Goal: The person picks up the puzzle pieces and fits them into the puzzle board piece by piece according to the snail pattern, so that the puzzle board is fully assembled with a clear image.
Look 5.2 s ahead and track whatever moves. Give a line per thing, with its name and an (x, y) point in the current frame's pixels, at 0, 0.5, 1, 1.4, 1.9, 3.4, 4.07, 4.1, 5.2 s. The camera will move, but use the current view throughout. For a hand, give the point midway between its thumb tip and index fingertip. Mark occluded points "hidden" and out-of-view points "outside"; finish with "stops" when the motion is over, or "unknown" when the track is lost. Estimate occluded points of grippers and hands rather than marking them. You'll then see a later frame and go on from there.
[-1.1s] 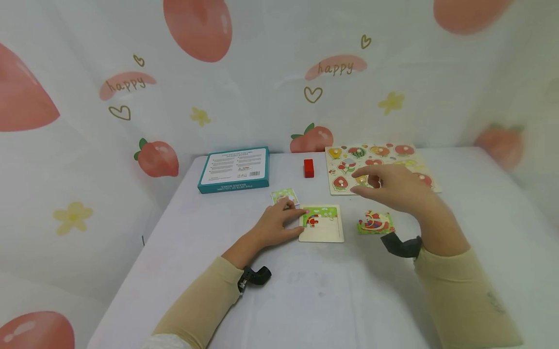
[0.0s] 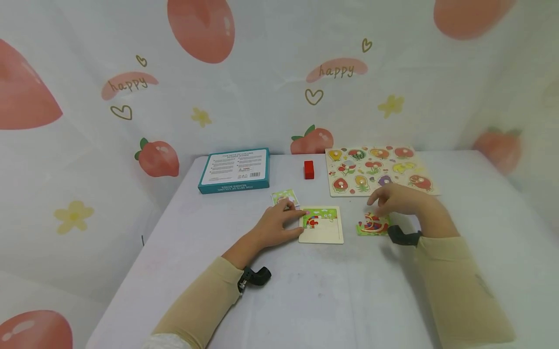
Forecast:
red and purple snail-shell center puzzle piece: (373, 219) (371, 220) (370, 219) (369, 212) (372, 197) (332, 201) (319, 220) stops
right hand: (371, 213) (369, 223) (370, 220) (367, 211) (368, 193) (332, 201) (322, 220) (322, 221) (322, 228)

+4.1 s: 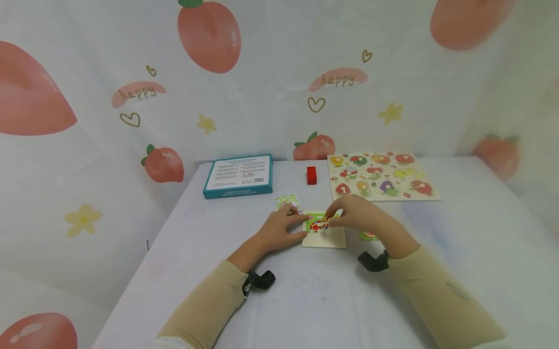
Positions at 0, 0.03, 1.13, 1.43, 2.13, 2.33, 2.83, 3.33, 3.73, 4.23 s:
right hand: (325, 224) (325, 225) (325, 233) (324, 234) (321, 225) (327, 216) (349, 199) (372, 203) (382, 220) (382, 229)

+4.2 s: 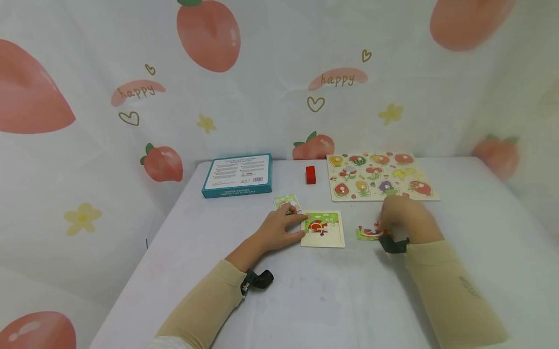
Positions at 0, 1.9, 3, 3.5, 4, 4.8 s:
green snail-head edge puzzle piece: (382, 224) (382, 221) (358, 197) (340, 208) (333, 220) (310, 237)
right hand: (381, 229) (381, 220) (356, 202) (340, 213) (331, 225) (315, 237)

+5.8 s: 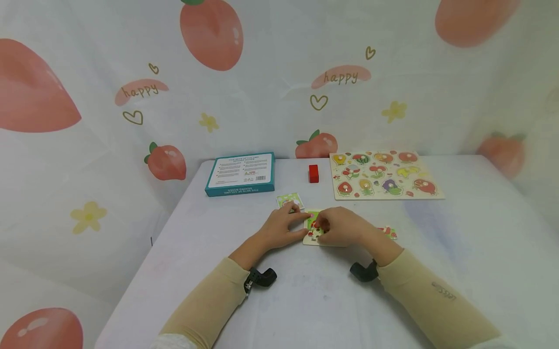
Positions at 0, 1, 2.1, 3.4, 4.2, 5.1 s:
green snail-head edge puzzle piece: (315, 233) (325, 223) (369, 194) (335, 225) stops
right hand: (318, 237) (321, 226) (366, 194) (330, 223) (336, 226) (350, 215)

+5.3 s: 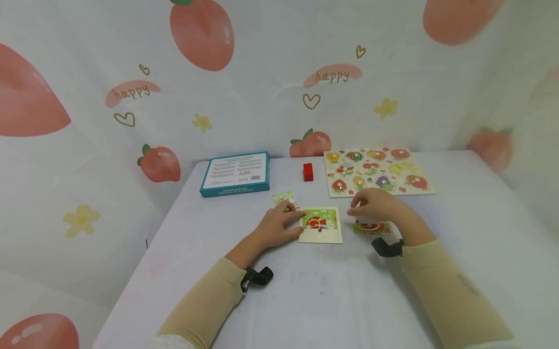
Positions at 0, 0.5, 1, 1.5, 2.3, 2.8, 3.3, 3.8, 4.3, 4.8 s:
green corner puzzle piece with red curve: (359, 228) (358, 228) (356, 226) (353, 217) (343, 202) (322, 213) (309, 222) (308, 232) stops
right hand: (349, 214) (355, 231) (356, 229) (353, 225) (342, 207) (322, 216) (311, 225) (307, 240) (307, 240) (324, 219)

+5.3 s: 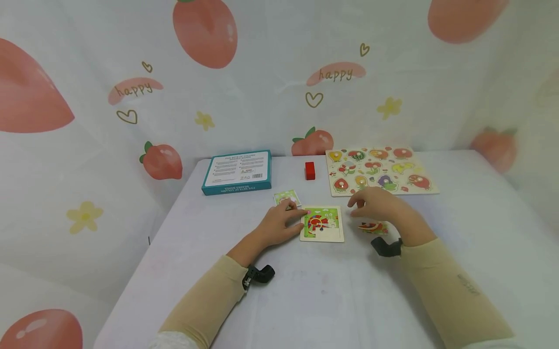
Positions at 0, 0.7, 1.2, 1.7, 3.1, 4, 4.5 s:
red and purple striped edge puzzle piece: (369, 228) (367, 227) (362, 216) (349, 215) (326, 229) (320, 231) (321, 231)
right hand: (348, 214) (366, 234) (362, 224) (347, 223) (325, 238) (319, 232) (344, 214)

